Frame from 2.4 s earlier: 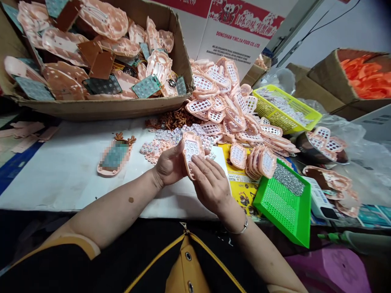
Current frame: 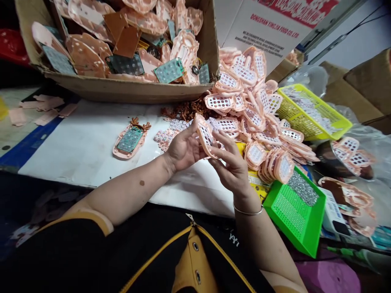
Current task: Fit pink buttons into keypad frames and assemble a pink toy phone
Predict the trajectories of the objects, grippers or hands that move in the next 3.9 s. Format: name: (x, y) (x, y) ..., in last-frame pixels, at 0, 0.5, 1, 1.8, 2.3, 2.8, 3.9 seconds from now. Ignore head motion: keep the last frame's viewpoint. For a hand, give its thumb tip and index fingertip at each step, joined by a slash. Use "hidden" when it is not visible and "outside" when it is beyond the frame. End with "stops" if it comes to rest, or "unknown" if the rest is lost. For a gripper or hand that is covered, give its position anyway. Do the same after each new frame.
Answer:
pink toy phone keypad frame: (206, 135) (196, 128) (198, 128) (209, 141) (208, 140) (204, 136) (201, 132)
small pink button strip: hidden (204, 160) (208, 174) (212, 157) (209, 157) (205, 153) (203, 149)
left hand: (197, 117)/(214, 129) (184, 111)/(200, 112) (186, 113)/(203, 114) (204, 133)/(214, 134) (202, 130)/(216, 132) (197, 123)/(212, 122) (193, 120)/(206, 115)
right hand: (212, 160)/(206, 150) (204, 160)/(206, 162) (219, 171)/(213, 170) (220, 161)/(209, 160) (217, 177)/(214, 158) (230, 161)/(229, 148) (241, 179)/(238, 180)

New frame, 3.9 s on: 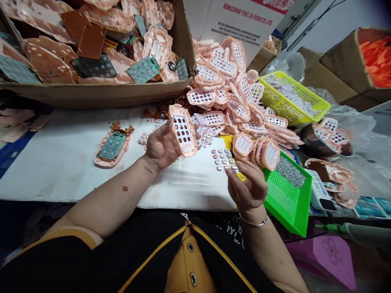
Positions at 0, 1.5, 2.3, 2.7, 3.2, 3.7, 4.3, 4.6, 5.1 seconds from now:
pink toy phone keypad frame: (183, 131) (191, 145) (195, 140) (241, 143) hidden hidden hidden hidden (243, 143)
pink toy phone keypad frame: (202, 97) (202, 97) (202, 97) (202, 97) (202, 97) (210, 103) (223, 112) (216, 111) (181, 141)
white keypad button sheet: (224, 160) (190, 141) (196, 138) hidden hidden hidden hidden hidden hidden
left hand: (172, 120)/(186, 112) (185, 134)/(195, 137) (187, 132)/(201, 135) (192, 136)/(201, 131) (192, 134)/(199, 131) (193, 135)/(196, 133) (191, 134)/(192, 131) (192, 131)/(197, 135) (178, 116)/(202, 129)
right hand: (228, 173)/(223, 175) (199, 160)/(187, 147) (199, 164)/(194, 151) (239, 143)/(236, 145) (217, 122)/(216, 119) (214, 113)/(212, 108) (229, 113)/(227, 116) (226, 117)/(219, 115) (199, 155)/(186, 152)

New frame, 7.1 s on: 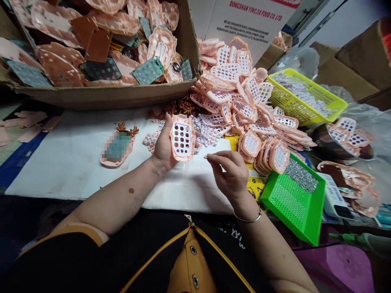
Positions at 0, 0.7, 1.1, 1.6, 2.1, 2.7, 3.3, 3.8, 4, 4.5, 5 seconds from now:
pink toy phone keypad frame: (182, 138) (184, 142) (173, 135) (175, 135) (186, 143) (189, 149) (190, 143) (192, 144) (189, 142) (255, 145) hidden
white keypad button sheet: hidden hidden (213, 141) (218, 123) (215, 132) (215, 143) (215, 136) (193, 141) (189, 140) hidden hidden
small pink button strip: (206, 157) (183, 156) hidden hidden hidden hidden hidden hidden hidden hidden hidden
left hand: (166, 113)/(190, 119) (170, 119)/(192, 123) (157, 110)/(181, 116) (162, 112)/(184, 121) (174, 113)/(196, 124) (181, 118)/(208, 135) (175, 118)/(201, 131) (177, 124)/(208, 132) (167, 116)/(206, 128) (184, 119)/(202, 134) (184, 119)/(200, 133)
right hand: (210, 160)/(204, 159) (177, 171)/(177, 159) (210, 143)/(209, 136) (225, 123)/(223, 130) (224, 136)/(221, 140) (222, 142)/(218, 140) (218, 146)/(214, 141) (189, 157)/(191, 145) (184, 171)/(185, 151) (256, 146)/(254, 141) (229, 123)/(231, 119)

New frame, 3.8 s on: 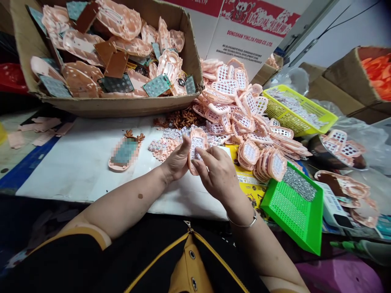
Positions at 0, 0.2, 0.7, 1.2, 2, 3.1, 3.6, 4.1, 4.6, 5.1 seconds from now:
pink toy phone keypad frame: (197, 150) (194, 148) (255, 153) hidden hidden hidden (253, 151) stops
pink toy phone keypad frame: (219, 139) (219, 139) hidden hidden (227, 129) (189, 136) (181, 133) (184, 140) (192, 146) (191, 145)
white keypad button sheet: hidden hidden hidden hidden hidden hidden (205, 146) (213, 144) (192, 145) (191, 145)
left hand: (184, 131)/(211, 140) (175, 124)/(209, 136) (190, 127)/(205, 142) (190, 127)/(203, 141) (200, 137)/(203, 143) (185, 136)/(201, 128) (171, 116)/(191, 120) (178, 126)/(194, 126) (188, 132)/(200, 132) (188, 132)/(202, 129)
right hand: (194, 162)/(195, 151) (188, 175)/(190, 156) (255, 154)/(253, 149) (230, 132)/(231, 129) (243, 125)/(241, 127) (220, 147)/(214, 137) (206, 154)/(203, 154) (224, 146)/(222, 149) (201, 156)/(195, 149) (194, 161)/(190, 153)

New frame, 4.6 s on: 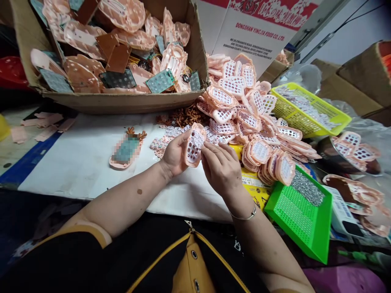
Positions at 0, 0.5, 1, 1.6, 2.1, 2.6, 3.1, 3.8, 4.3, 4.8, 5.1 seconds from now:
pink toy phone keypad frame: (195, 145) (194, 145) (195, 144) (196, 145) (195, 143) (197, 145) (194, 140) (176, 125) (180, 126) stops
white keypad button sheet: (195, 144) (194, 144) (195, 141) (194, 142) (194, 141) (196, 143) (193, 139) (176, 123) (179, 125) stops
left hand: (191, 131)/(203, 131) (191, 130)/(206, 128) (192, 130)/(207, 129) (192, 130)/(209, 129) (190, 126)/(208, 127) (190, 130)/(206, 127) (186, 124)/(204, 122) (162, 111)/(178, 107) (167, 112)/(182, 109) stops
right hand: (204, 156)/(198, 149) (197, 161)/(192, 152) (181, 171)/(189, 144) (185, 168)/(191, 141) (187, 171)/(193, 144) (192, 167)/(201, 139) (195, 172)/(198, 142) (191, 158)/(188, 156) (202, 157)/(201, 155) (196, 152)/(197, 155) (207, 155)/(207, 160)

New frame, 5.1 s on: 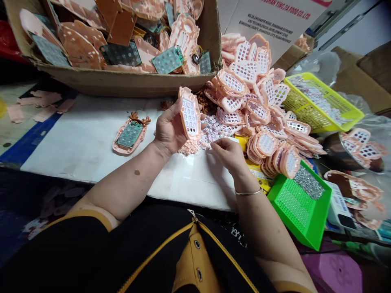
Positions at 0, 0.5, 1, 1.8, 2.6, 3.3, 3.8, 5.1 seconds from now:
pink toy phone keypad frame: (189, 114) (190, 114) (194, 117) (207, 127) (210, 129) (281, 144) hidden (271, 142)
pink toy phone keypad frame: (230, 117) (230, 117) (230, 117) (230, 117) (230, 117) (230, 117) (230, 117) (218, 128)
white keypad button sheet: (189, 112) (190, 113) (192, 114) (202, 126) (204, 128) hidden hidden hidden
small pink button strip: hidden (206, 144) (211, 163) (224, 147) (208, 144) hidden hidden hidden
left hand: (176, 96)/(192, 92) (178, 97)/(193, 94) (179, 97)/(195, 95) (199, 112)/(210, 111) (199, 111)/(213, 112) (210, 122)/(216, 121) (203, 118)/(209, 116) (224, 157)/(224, 109)
right hand: (212, 144)/(212, 149) (207, 143)/(206, 147) (220, 166)/(214, 160) (226, 152)/(221, 149) (201, 160)/(205, 144) (274, 148)/(268, 145) (244, 115)/(240, 107) (219, 139)/(222, 143)

